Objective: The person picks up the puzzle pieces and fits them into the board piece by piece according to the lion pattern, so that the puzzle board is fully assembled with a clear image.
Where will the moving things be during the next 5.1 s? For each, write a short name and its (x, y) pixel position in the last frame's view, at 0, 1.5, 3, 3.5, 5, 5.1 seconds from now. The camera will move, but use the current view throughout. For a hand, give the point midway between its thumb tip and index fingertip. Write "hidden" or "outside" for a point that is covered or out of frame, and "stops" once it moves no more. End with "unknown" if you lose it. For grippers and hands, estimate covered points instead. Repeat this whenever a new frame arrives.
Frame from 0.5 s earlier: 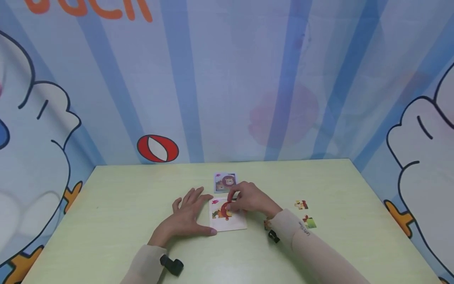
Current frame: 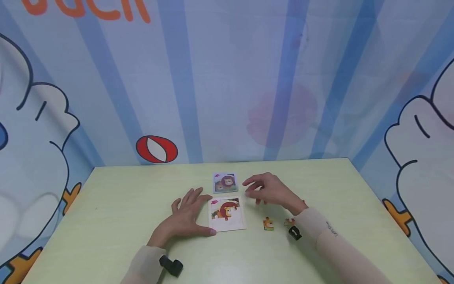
yellow and red lion face puzzle piece: hidden (301, 204) (271, 196) (254, 197) (236, 209) (235, 209)
right hand: (243, 186) (295, 200) (270, 190) (254, 191) (235, 201) (234, 201)

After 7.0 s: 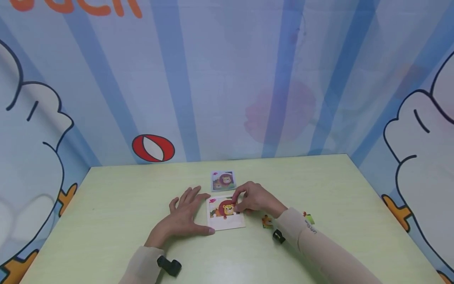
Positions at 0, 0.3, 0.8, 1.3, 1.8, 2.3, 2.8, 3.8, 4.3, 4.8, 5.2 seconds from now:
orange lion cub puzzle piece: (267, 222) (267, 222) (267, 222) (267, 222) (267, 222) (267, 220) (268, 212) (258, 190) (247, 187) (234, 187) (228, 190)
right hand: (232, 201) (239, 196) (253, 197) (263, 208) (263, 214) (263, 213) (262, 203) (253, 184) (244, 181) (232, 181) (226, 184)

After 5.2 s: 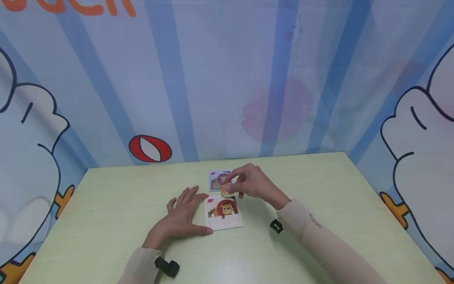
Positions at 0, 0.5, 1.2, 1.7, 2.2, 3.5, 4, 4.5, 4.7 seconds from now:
orange lion cub puzzle piece: (226, 190) (220, 201) (215, 213) (213, 217) stops
right hand: (224, 184) (219, 193) (214, 203) (212, 208) (212, 211) (213, 212) (217, 209) (232, 202) (241, 201)

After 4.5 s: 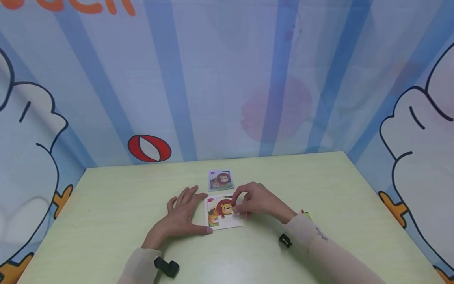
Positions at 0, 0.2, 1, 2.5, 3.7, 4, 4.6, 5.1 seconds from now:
orange and green lion body puzzle piece: (290, 218) (290, 218) (290, 218) (281, 210) (244, 211) (236, 215) (227, 217) (224, 219)
right hand: (232, 202) (240, 201) (272, 206) (277, 204) (242, 205) (235, 206) (226, 208) (224, 210)

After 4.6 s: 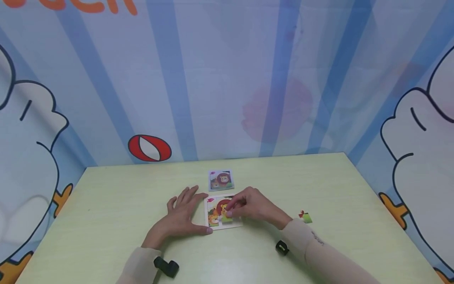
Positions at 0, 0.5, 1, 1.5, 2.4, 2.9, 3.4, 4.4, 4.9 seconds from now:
right hand: (226, 208) (224, 210) (224, 211) (224, 210) (225, 208) (237, 196) (256, 187) (288, 200) (295, 209)

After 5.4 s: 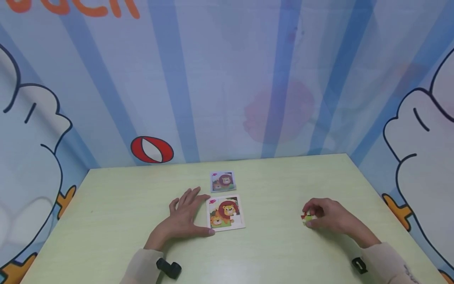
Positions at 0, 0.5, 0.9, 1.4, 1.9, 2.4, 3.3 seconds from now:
green and red corner puzzle piece: (308, 219) (305, 209) (291, 200) (268, 195) (253, 200) (245, 207) (236, 219)
right hand: (298, 213) (297, 200) (284, 192) (264, 188) (250, 192) (241, 198) (234, 209)

